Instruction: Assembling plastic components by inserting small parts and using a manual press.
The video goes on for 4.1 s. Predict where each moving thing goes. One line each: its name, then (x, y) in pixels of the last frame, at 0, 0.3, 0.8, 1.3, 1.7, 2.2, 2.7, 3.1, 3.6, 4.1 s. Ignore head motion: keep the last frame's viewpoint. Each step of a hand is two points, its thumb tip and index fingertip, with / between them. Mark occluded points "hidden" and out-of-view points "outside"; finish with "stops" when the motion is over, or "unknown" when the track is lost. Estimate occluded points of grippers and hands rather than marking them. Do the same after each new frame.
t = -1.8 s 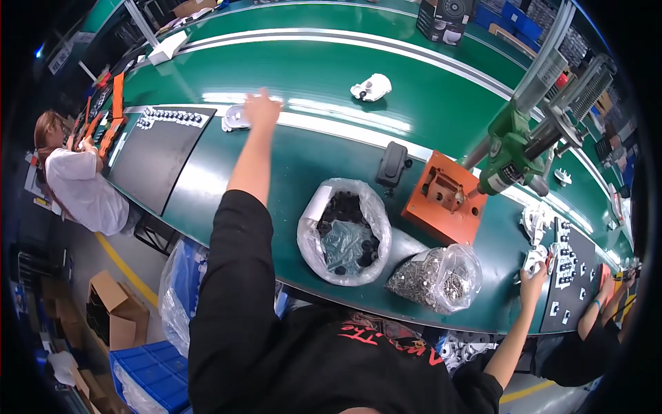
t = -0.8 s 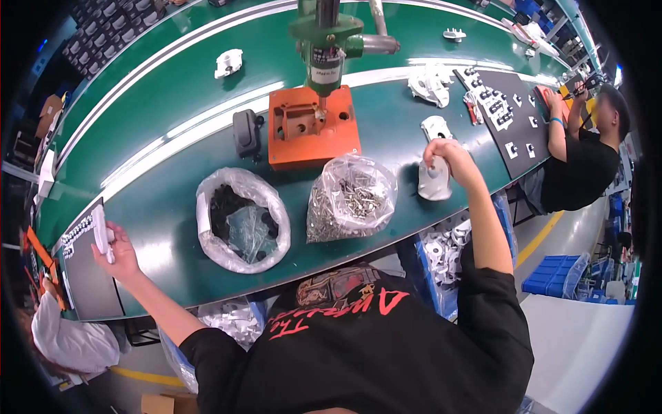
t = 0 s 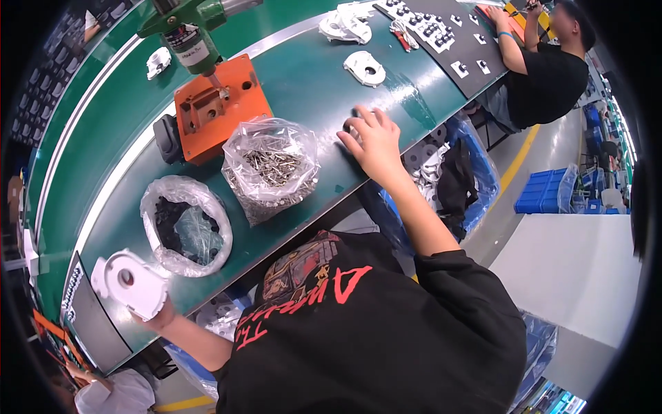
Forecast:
white plastic housing half: (131, 284) (190, 230) (259, 206) (250, 220) (248, 224) (188, 175) (210, 98) (208, 105) stops
white plastic cover plate: (354, 132) (356, 140) (310, 191) (274, 208) (271, 211) (204, 187) (216, 101) (213, 109) (209, 113) (209, 113)
left hand: (121, 293)/(118, 266) (154, 221)/(163, 194) (247, 206)/(233, 175) (253, 223)/(238, 195) (255, 233)/(225, 195) (190, 209)/(182, 196) (198, 120)/(197, 115) (202, 123)/(200, 120) (170, 164)/(166, 155) (188, 206)/(176, 201)
right hand: (346, 138)/(350, 120) (354, 151)/(364, 112) (318, 229)/(305, 131) (285, 243)/(262, 153) (274, 263)/(250, 141) (247, 174)/(224, 131) (290, 185)/(272, 167) (280, 175)/(263, 155) (279, 169)/(273, 162) (293, 142)/(288, 138)

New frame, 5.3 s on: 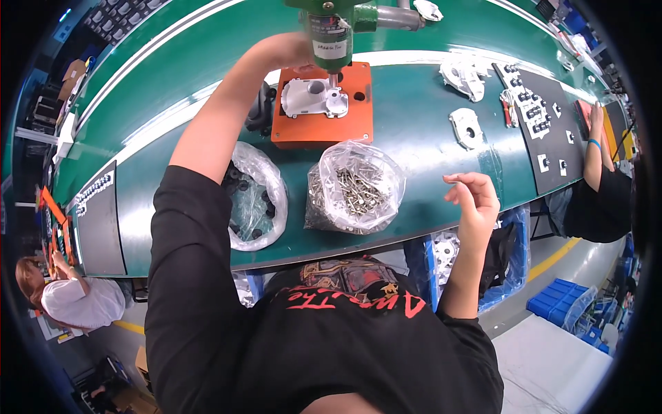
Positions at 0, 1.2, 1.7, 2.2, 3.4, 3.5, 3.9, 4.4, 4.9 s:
white plastic housing half: (313, 98) (313, 98) (313, 98) (313, 98) (315, 98) (320, 96) (315, 96) (316, 98) (295, 95)
white plastic cover plate: (313, 106) (313, 106) (313, 106) (313, 106) (319, 104) (324, 102) (316, 102) (319, 103) (299, 100)
small black plastic cap: hidden (300, 64) (317, 78) (335, 94) (329, 94) stops
small metal pin: (450, 181) (444, 180) (440, 179) hidden (338, 93) (340, 94) (334, 93) stops
metal press lever with red knob: outside outside outside outside outside outside (404, 12) (416, 31) (424, 47)
left hand: (329, 65)/(322, 67) (301, 53)/(298, 56) (323, 64)/(325, 62) (332, 85)/(334, 78) (334, 143)/(320, 107) (332, 142)/(320, 105) (322, 136)/(311, 104) (332, 141)/(321, 103) (321, 139)/(303, 101)
right hand: (459, 183)/(460, 177) (454, 180)/(453, 173) (450, 178)/(447, 171) unknown

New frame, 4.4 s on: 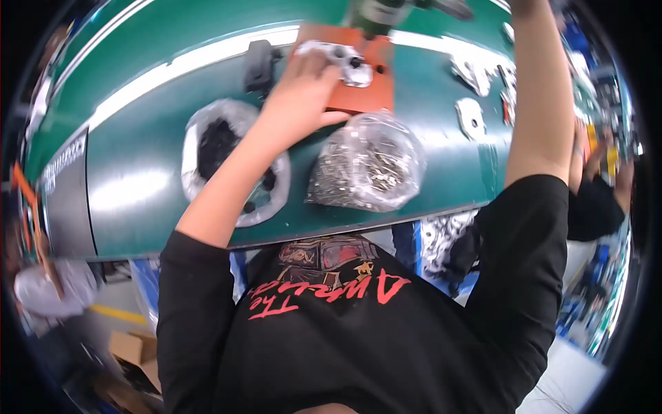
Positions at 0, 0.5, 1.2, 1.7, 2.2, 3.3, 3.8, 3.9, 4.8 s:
white plastic housing half: (336, 62) (314, 56) (342, 64) (322, 31) outside stops
white plastic cover plate: (338, 68) (316, 62) (345, 71) (322, 37) outside stops
metal press lever with red knob: (457, 20) (457, 36) outside stops
left hand: (340, 111)/(336, 69) (328, 107)/(316, 65) (343, 67)/(335, 43) (319, 32)/(323, 5) (255, 2)/(243, 4) (116, 265)/(119, 255) (234, 268)/(223, 269) (244, 262)/(230, 264) (227, 225)/(220, 220)

